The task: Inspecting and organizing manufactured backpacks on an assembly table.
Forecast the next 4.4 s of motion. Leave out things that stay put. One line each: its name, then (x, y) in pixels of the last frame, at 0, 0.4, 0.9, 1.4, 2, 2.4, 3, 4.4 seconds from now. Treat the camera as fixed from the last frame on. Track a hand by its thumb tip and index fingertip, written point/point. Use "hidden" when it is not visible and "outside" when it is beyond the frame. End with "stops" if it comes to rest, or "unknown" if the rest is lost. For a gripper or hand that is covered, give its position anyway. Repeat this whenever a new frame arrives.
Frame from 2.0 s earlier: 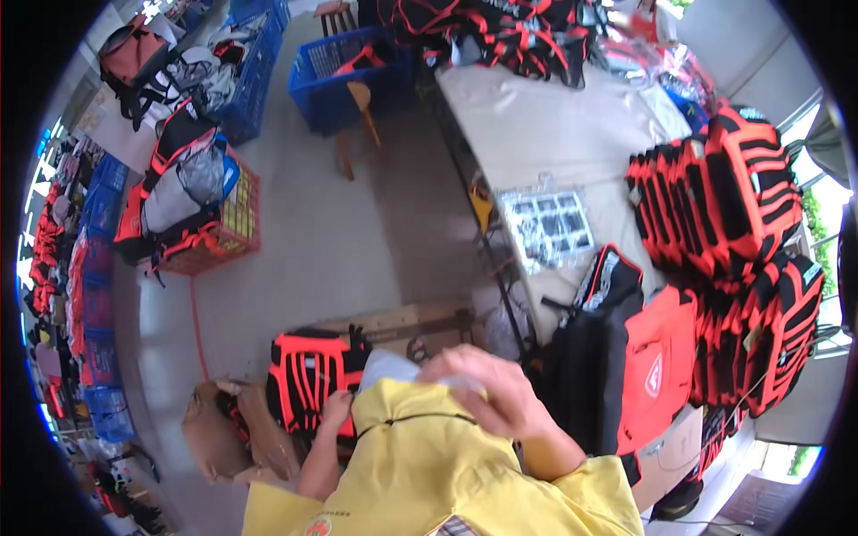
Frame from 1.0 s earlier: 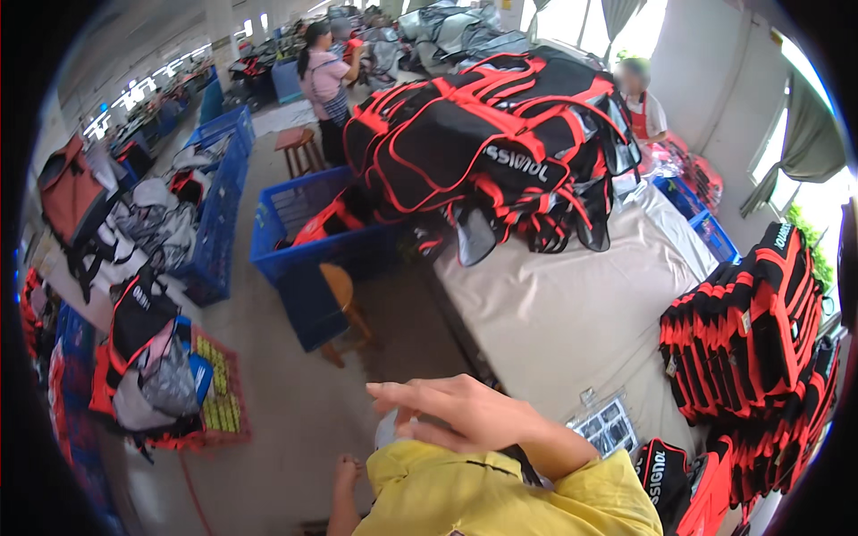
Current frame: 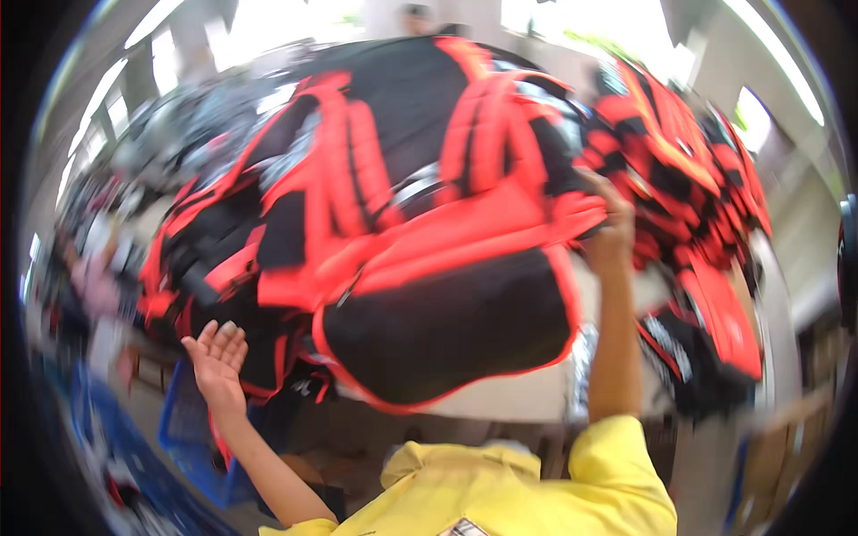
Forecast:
black and neon-red Rossignol backpack: (422, 214) (478, 316) (532, 321) (606, 326) (527, 306) (494, 327) (483, 323) (475, 303)
left hand: (193, 339)/(220, 325) (350, 307)/(344, 298) unknown
right hand: (581, 204)/(567, 168) (500, 449)/(492, 427) (614, 398)/(630, 391) (630, 394)/(637, 384) (609, 335)/(618, 313) (560, 371)/(571, 345) (518, 396)/(532, 376) (462, 303)/(467, 287)

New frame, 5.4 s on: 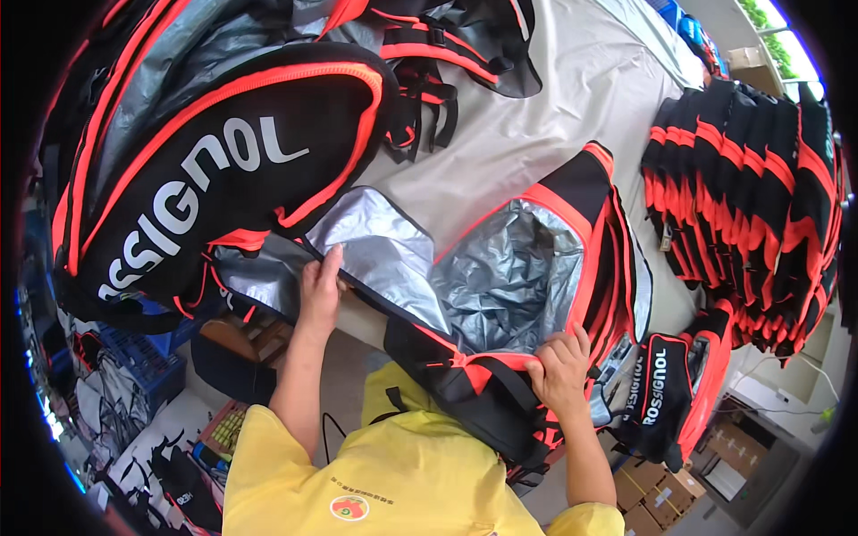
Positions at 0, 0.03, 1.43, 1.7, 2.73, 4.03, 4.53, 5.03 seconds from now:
black and neon-red Rossignol backpack: (509, 315) (507, 314) (517, 306) (518, 310) (549, 297) (539, 285) (540, 278) (543, 285)
left hand: (331, 242)/(341, 269) (332, 246)/(340, 277) (365, 289)/(351, 259) (365, 290)/(351, 259) (501, 280)/(509, 262) (527, 209)/(537, 188) (525, 207)/(534, 184) (521, 210)/(529, 188)
right hand: (521, 358)/(539, 355) (518, 360)/(536, 357) (405, 346)/(406, 321) (420, 345)/(420, 317) (690, 508)/(705, 509) (613, 236)/(612, 253) (576, 178)/(570, 181) (622, 258)/(623, 255)

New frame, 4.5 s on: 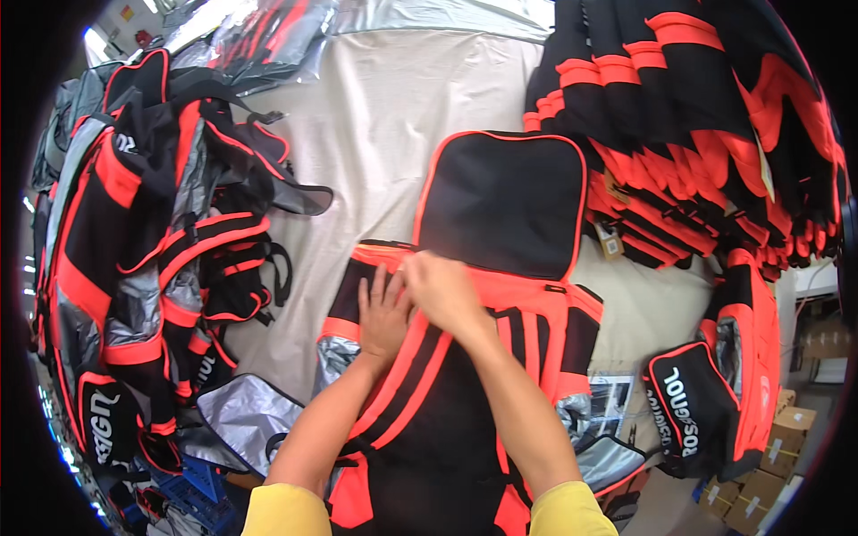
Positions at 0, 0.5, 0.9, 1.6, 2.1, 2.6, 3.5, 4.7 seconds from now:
black and neon-red Rossignol backpack: (449, 382) (458, 387) (457, 411) (455, 418) (455, 413) (455, 406) (443, 413) (420, 455)
left hand: (416, 306)/(413, 277) (418, 308)/(414, 282) (415, 307)/(411, 274) (420, 305)/(415, 272) (419, 304)/(417, 277) (428, 300)/(425, 276) (383, 360)/(372, 317) (435, 469)/(472, 417)
right hand: (428, 258)/(433, 261) (543, 316)/(545, 310) (542, 375)/(544, 379) (543, 369)/(545, 371) (545, 370)/(545, 370) (544, 356)/(582, 318) (505, 490)/(538, 468) (511, 491)/(497, 462)

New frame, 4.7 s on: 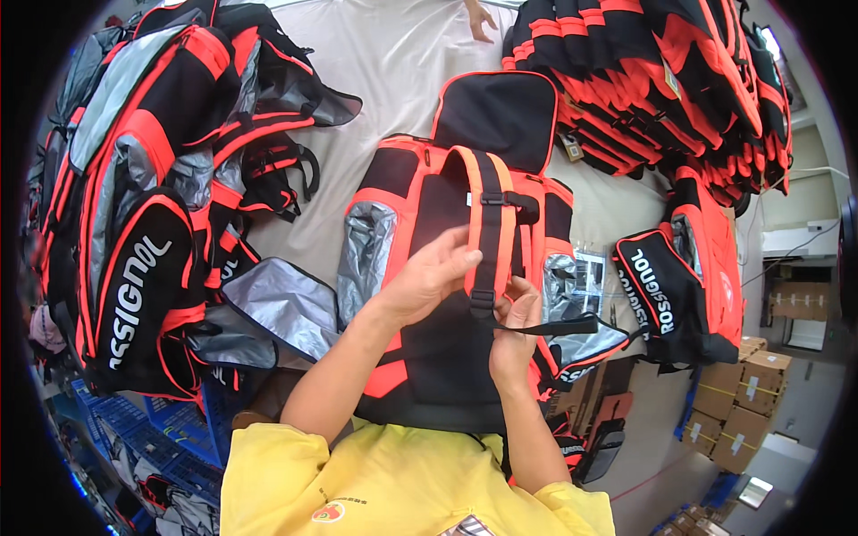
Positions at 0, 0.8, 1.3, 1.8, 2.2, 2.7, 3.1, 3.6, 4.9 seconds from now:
black and neon-red Rossignol backpack: (453, 268) (435, 290) (495, 318) (473, 297) (478, 323) (479, 284) (474, 279) (420, 230) (416, 269)
blue-gray wiping cloth: hidden hidden hidden hidden hidden hidden hidden (457, 352) (398, 340)
left hand: (476, 247)/(490, 225) (487, 219)/(494, 226) (454, 373)/(450, 320) (416, 407)/(402, 396) (421, 397)/(400, 383) (373, 361)/(362, 352) (367, 359)/(367, 352) (318, 303)/(323, 296) (371, 374)/(386, 376)
right hand: (530, 295)/(511, 282) (440, 343)/(459, 370) (501, 381)/(488, 377) (599, 339)/(618, 343) (532, 383)/(551, 368) (561, 401)/(560, 397) (501, 366)/(496, 360) (453, 354)/(451, 350) (375, 357)/(380, 350)

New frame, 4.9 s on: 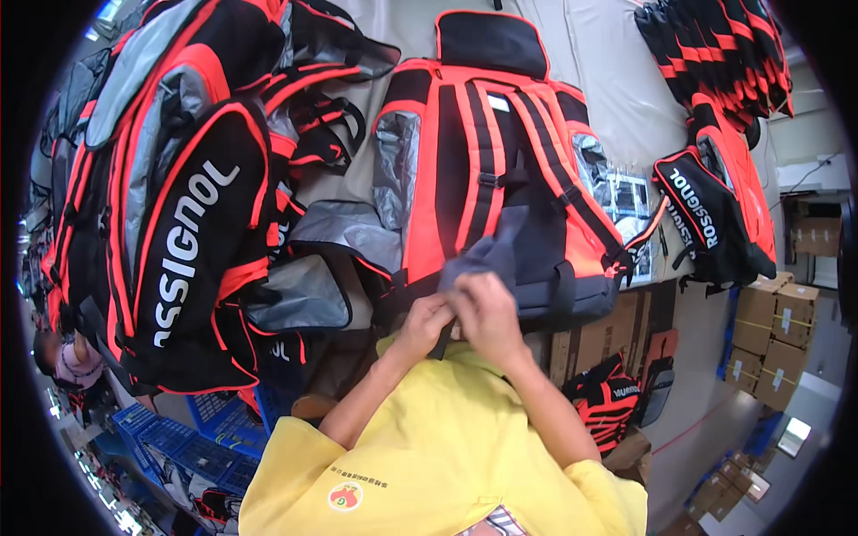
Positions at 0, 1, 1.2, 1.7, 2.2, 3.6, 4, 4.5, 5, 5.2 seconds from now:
black and neon-red Rossignol backpack: (489, 188) (509, 200) (505, 194) (504, 191) (477, 184) (474, 202) (485, 189) (487, 178) (504, 176) (508, 163)
blue-gray wiping cloth: (485, 259) (526, 363) (543, 327) hidden hidden hidden hidden hidden hidden hidden
left hand: (458, 304)/(472, 305) (423, 286)/(433, 274) (407, 262)/(416, 257) (410, 271)/(415, 281) (421, 291)/(427, 282) (439, 298)/(406, 278) (433, 306)/(414, 294) (388, 298)/(359, 269) (470, 147)/(448, 109) (461, 152)/(431, 118)
right hand: (463, 281)/(468, 272) (538, 368)/(536, 368) (535, 335)/(529, 334) (485, 250)/(493, 241) (486, 302)/(487, 284) (539, 91)/(545, 86) (385, 488)/(347, 474) (591, 471)/(590, 471) (586, 225)/(591, 196) (582, 167)/(589, 133)

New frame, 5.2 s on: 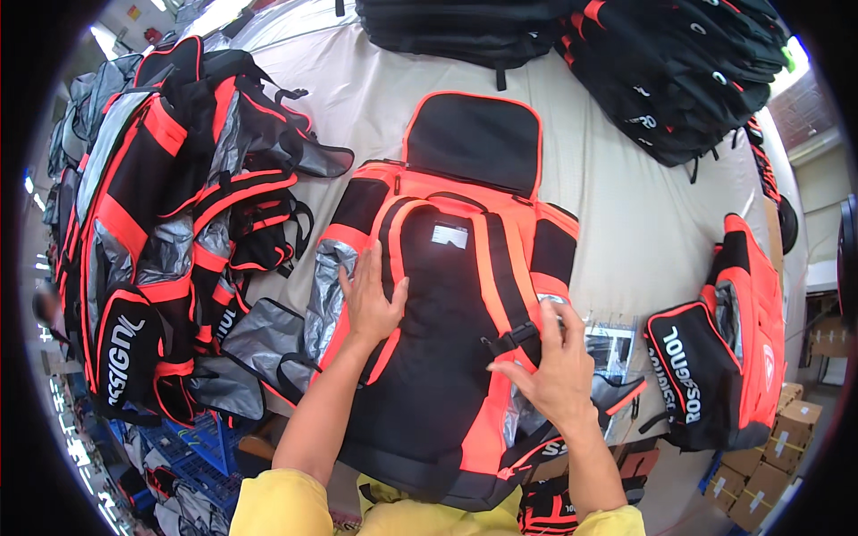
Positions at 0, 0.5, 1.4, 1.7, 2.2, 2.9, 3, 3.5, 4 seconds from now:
black and neon-red Rossignol backpack: (436, 322) (442, 314) (429, 337) (416, 350) (393, 366) (428, 388) (443, 384) (413, 351) (428, 341)
black thread snips on orange cord: (637, 398) (637, 398) (637, 398) (637, 398) (637, 398) (637, 398) (637, 398) (629, 392) (549, 401)
left hand: (405, 283)/(375, 241) (400, 292)/(371, 254) (404, 294)/(372, 248) (387, 342)/(377, 313) (406, 357)/(416, 337) (440, 188)/(448, 194) (422, 195)/(431, 200) (359, 350)/(343, 299) (385, 346)/(368, 300)
right hand: (520, 350)/(543, 309) (566, 246)/(535, 252) (578, 295)/(548, 294) (544, 371)/(526, 352) (428, 431)/(448, 400) (447, 502)/(456, 495) (506, 494)/(520, 486) (632, 398)/(647, 397) (577, 406)/(570, 388)

